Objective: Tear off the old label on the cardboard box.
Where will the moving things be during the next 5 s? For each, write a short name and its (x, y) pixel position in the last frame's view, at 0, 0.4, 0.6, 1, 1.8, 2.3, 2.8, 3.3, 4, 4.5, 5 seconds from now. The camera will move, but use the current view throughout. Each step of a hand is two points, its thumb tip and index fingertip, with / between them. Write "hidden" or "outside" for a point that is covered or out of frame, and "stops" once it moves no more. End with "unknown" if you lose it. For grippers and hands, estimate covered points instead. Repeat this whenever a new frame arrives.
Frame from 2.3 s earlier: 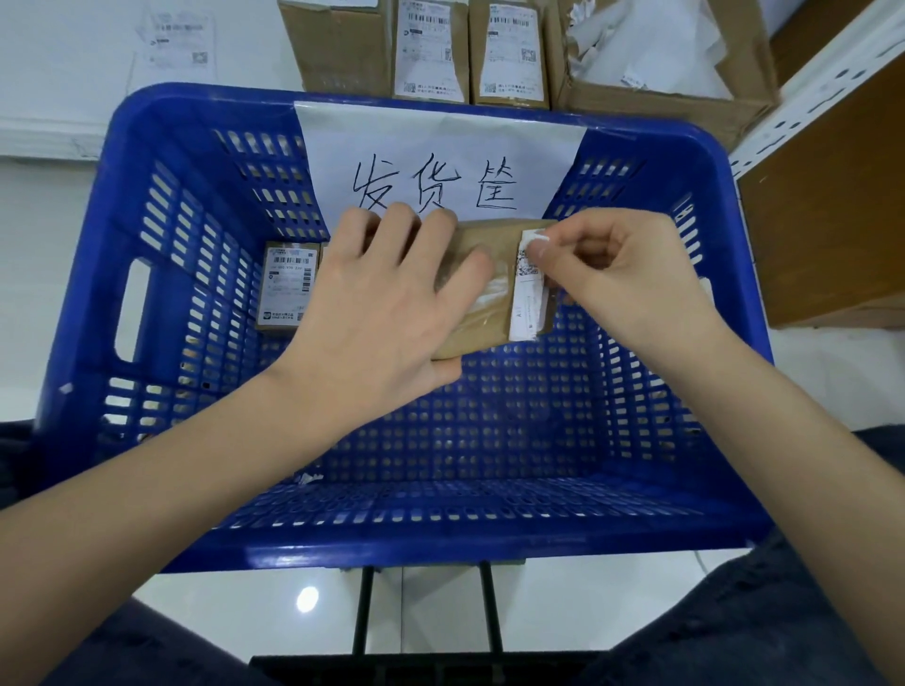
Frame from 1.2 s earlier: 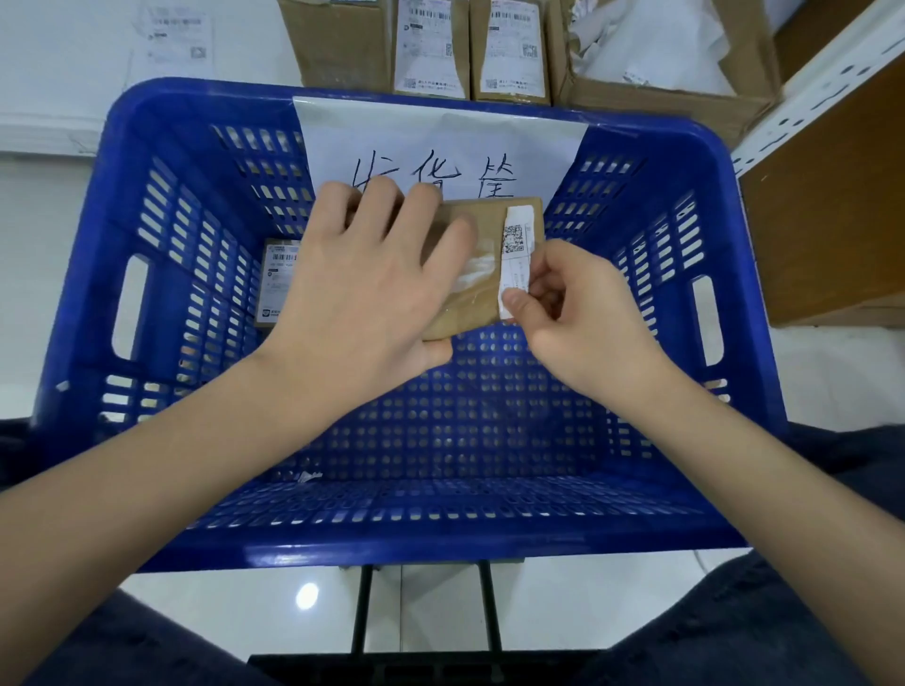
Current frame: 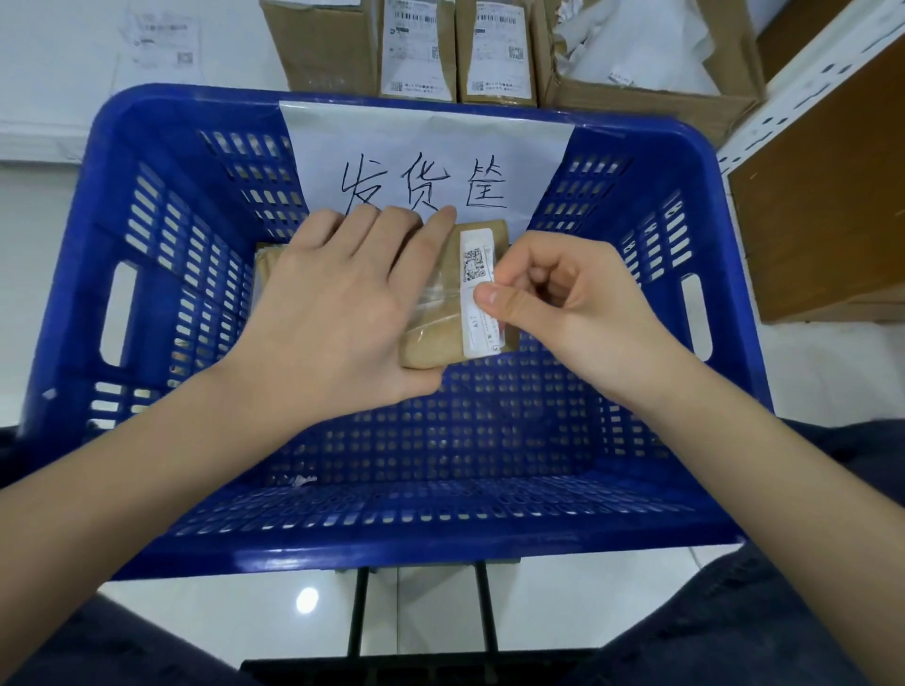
taped brown cardboard box: (393, 297) (388, 288) (388, 278) (396, 269) (392, 305) (375, 270) (374, 262) (374, 269) (394, 293) (391, 297) (394, 304)
narrow folded white old label: (479, 291) (491, 284) (506, 278) (522, 255) (484, 276) (487, 241) (489, 227) (490, 238) (496, 270) (483, 281) (486, 289)
left hand: (434, 341)/(415, 208) (431, 337)/(420, 188) (428, 330)/(419, 173) (437, 336)/(424, 173) (417, 363)/(405, 229) (410, 323)/(378, 182) (418, 314)/(377, 168) (417, 318)/(383, 179) (419, 351)/(399, 212) (418, 351)/(400, 218) (420, 359)/(408, 222)
right hand: (472, 290)/(494, 297) (486, 284)/(511, 294) (503, 283)/(534, 287) (523, 247)/(548, 264) (466, 288)/(491, 287) (491, 276)/(491, 283) (497, 261)/(500, 289) (494, 276)/(517, 296) (504, 272)/(518, 273) (488, 272)/(496, 288) (474, 277)/(496, 285)

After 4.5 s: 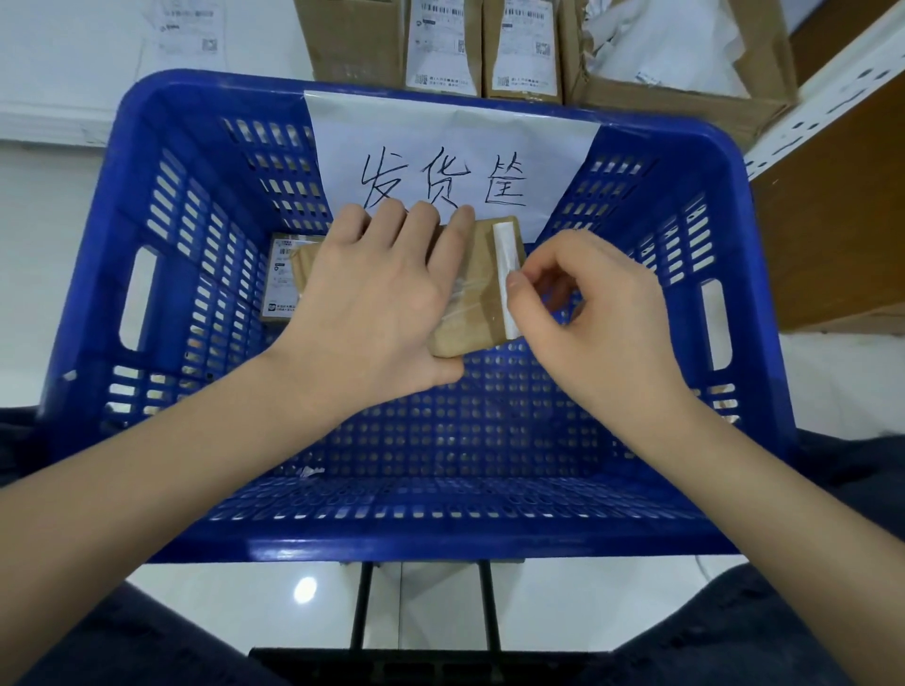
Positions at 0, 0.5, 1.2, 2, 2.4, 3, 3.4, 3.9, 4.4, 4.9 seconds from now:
taped brown cardboard box: (413, 291) (415, 299) (414, 295) (415, 284) (417, 274) (407, 247) (399, 240) (403, 275) stops
narrow folded white old label: (509, 279) (511, 287) (519, 313) (516, 295) (536, 277) (561, 233) (570, 228) (505, 294) (509, 287) (523, 281)
left hand: (437, 347)/(425, 212) (439, 355)/(433, 216) (431, 347)/(455, 214) (428, 332)/(445, 196) (456, 322)/(455, 182) (453, 306)/(419, 148) (446, 298)/(399, 139) (435, 333)/(421, 189) stops
right hand: (515, 270)/(521, 286) (499, 274)/(521, 283) (525, 260)/(541, 309) (500, 281)/(529, 299) (523, 257)/(549, 278) (566, 224)/(532, 222) (575, 211)/(551, 207) (494, 283)/(488, 262) (492, 278)/(509, 262) (512, 260)/(533, 264)

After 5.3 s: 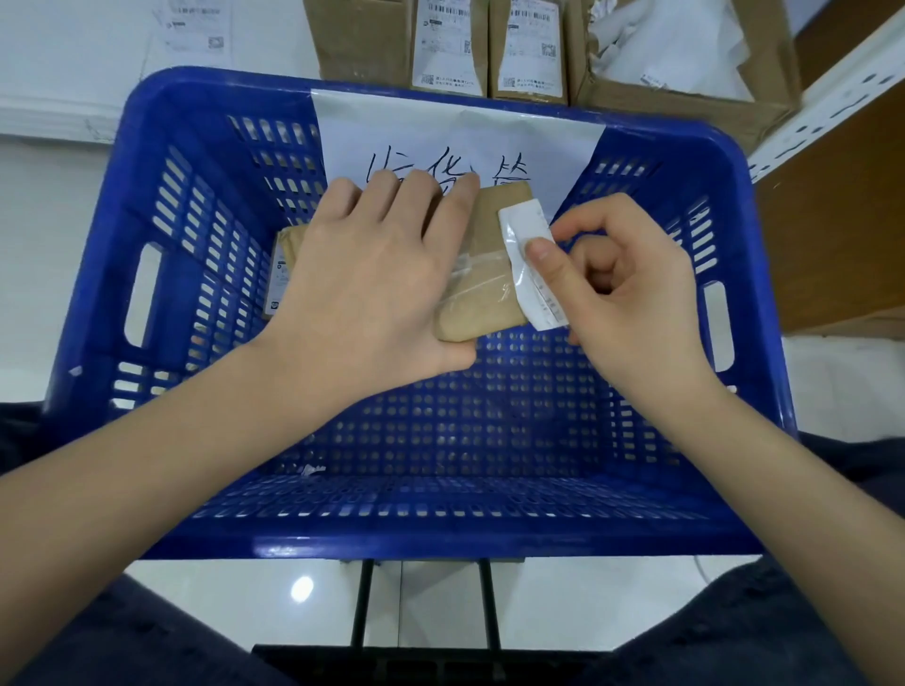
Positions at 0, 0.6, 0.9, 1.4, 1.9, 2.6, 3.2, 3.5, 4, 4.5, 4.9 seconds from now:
taped brown cardboard box: (413, 272) (405, 259) (406, 259) (414, 270) (414, 270) (415, 277) (413, 282) (414, 280) (417, 280) (420, 270) (434, 252)
narrow folded white old label: (532, 265) (516, 245) (517, 244) (522, 239) (523, 237) (514, 253) (497, 250) (499, 251) (503, 257) (517, 254) (553, 233)
left hand: (457, 327)/(436, 181) (447, 315)/(421, 165) (448, 316)/(420, 166) (447, 328)/(427, 182) (450, 327)/(429, 182) (444, 334)/(432, 191) (440, 335)/(431, 195) (438, 332)/(432, 191) (439, 333)/(434, 195) (440, 336)/(436, 199) (455, 331)/(449, 173)
right hand: (538, 235)/(554, 239) (530, 261)/(537, 243) (529, 251)/(539, 244) (532, 249)/(540, 245) (532, 245)/(547, 239) (537, 261)/(540, 271) (501, 283)/(509, 271) (502, 284)/(507, 263) (508, 286)/(509, 245) (522, 282)/(519, 246) (541, 256)/(554, 223)

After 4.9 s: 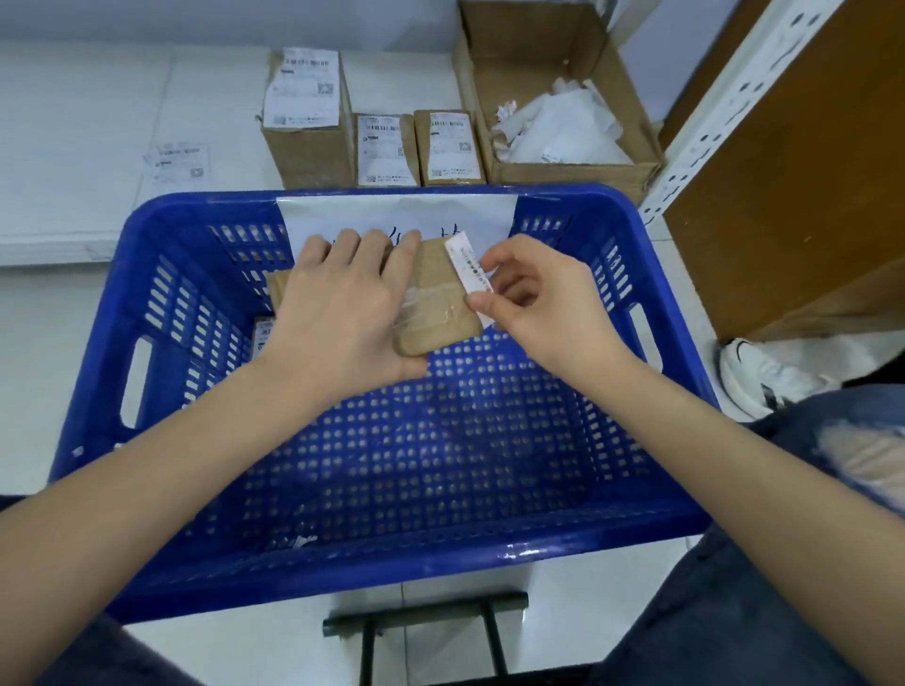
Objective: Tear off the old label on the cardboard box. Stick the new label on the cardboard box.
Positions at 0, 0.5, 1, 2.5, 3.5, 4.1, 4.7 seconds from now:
taped brown cardboard box: (382, 304) (424, 273) (457, 231) (448, 155) (405, 192) (279, 184) (217, 185)
narrow folded white old label: (471, 276) (495, 236) (532, 204) (519, 110) hidden hidden hidden
left hand: (408, 366)/(386, 243) (450, 337)/(436, 204) (494, 286)/(490, 157) (471, 200)/(465, 104) (375, 255)/(369, 136) (233, 213)/(175, 86) (141, 186)/(121, 166)
right hand: (466, 295)/(469, 268) (515, 242)/(503, 214) (540, 218)/(529, 183) (531, 124)/(531, 84) (445, 256)/(419, 114) (298, 251)/(292, 148) (206, 236)/(237, 156)

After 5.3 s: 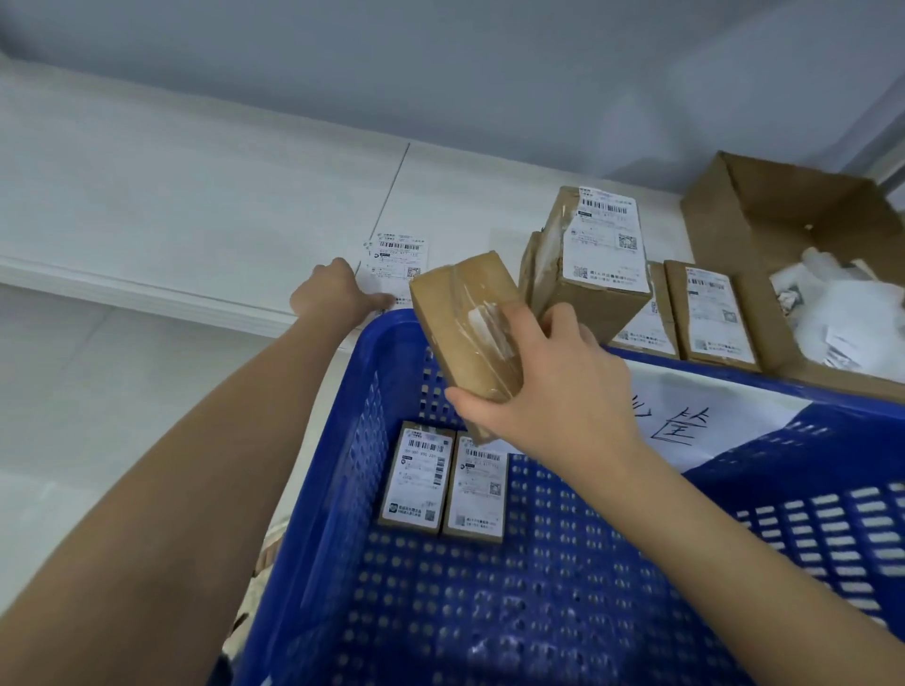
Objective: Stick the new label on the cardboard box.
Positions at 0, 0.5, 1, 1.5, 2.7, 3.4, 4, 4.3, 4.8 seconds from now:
taped brown cardboard box: (475, 337) (480, 336) (481, 338) (544, 386) outside outside outside outside outside
new white shipping label: (394, 269) (387, 269) (372, 259) (413, 180) (820, 552) (862, 607) (889, 538) (899, 542) outside
left hand: (397, 295)/(347, 285) (375, 299)/(345, 288) (359, 299)/(344, 295) (384, 219)/(380, 213) (799, 608)/(808, 559) (832, 624)/(871, 625) outside outside outside
right hand: (445, 388)/(496, 304) (448, 385)/(501, 304) (448, 383)/(502, 301) (509, 446)/(569, 345) outside outside outside outside outside

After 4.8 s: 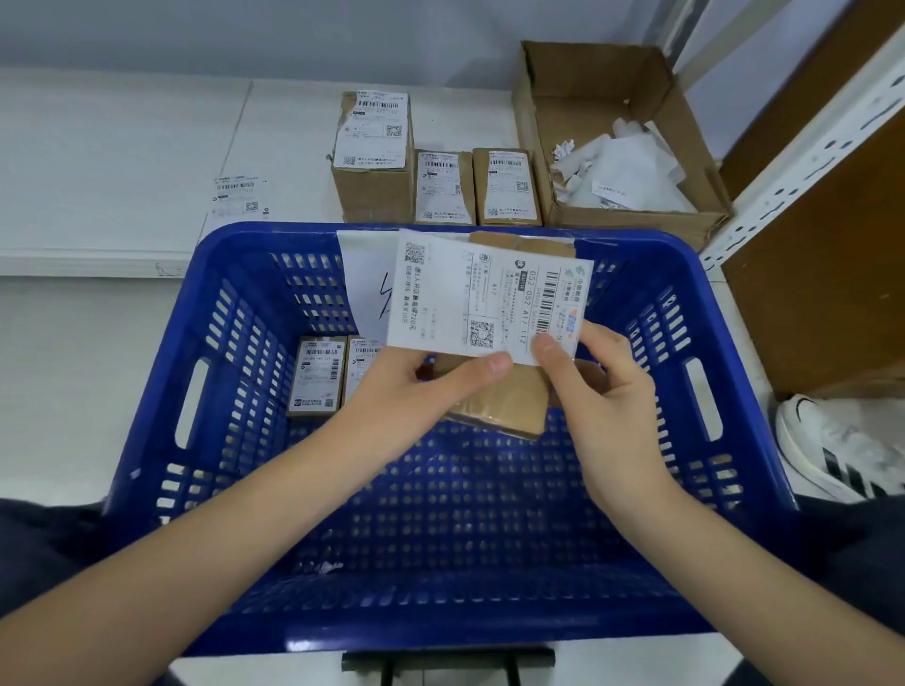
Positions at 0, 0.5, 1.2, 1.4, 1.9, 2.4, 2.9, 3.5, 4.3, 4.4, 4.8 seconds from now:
taped brown cardboard box: (502, 347) (515, 311) (508, 320) (511, 328) (500, 340) (500, 349) (491, 356) (496, 361) (502, 363) stops
new white shipping label: (489, 297) (435, 285) (436, 276) (441, 273) (441, 261) (449, 273) (452, 287) (452, 293) (474, 305) (473, 305) (465, 311)
left hand: (507, 358)/(502, 309) (427, 300)/(454, 291) (431, 302)/(448, 285) (433, 296)/(445, 284) (438, 296)/(449, 275) (445, 303)/(433, 286) (493, 358)/(489, 337) (500, 357)/(495, 342) (486, 350)/(484, 351) (484, 349)/(484, 348) (486, 363)/(486, 355)
right hand: (539, 343)/(535, 308) (547, 323)/(523, 296) (525, 317)/(509, 323) (525, 336)/(504, 327) (509, 343)/(497, 329) (508, 346)/(494, 341) (496, 357)/(484, 352) (492, 360)/(482, 355) (505, 350)/(491, 340) (500, 356)/(490, 342) (489, 365)/(488, 354)

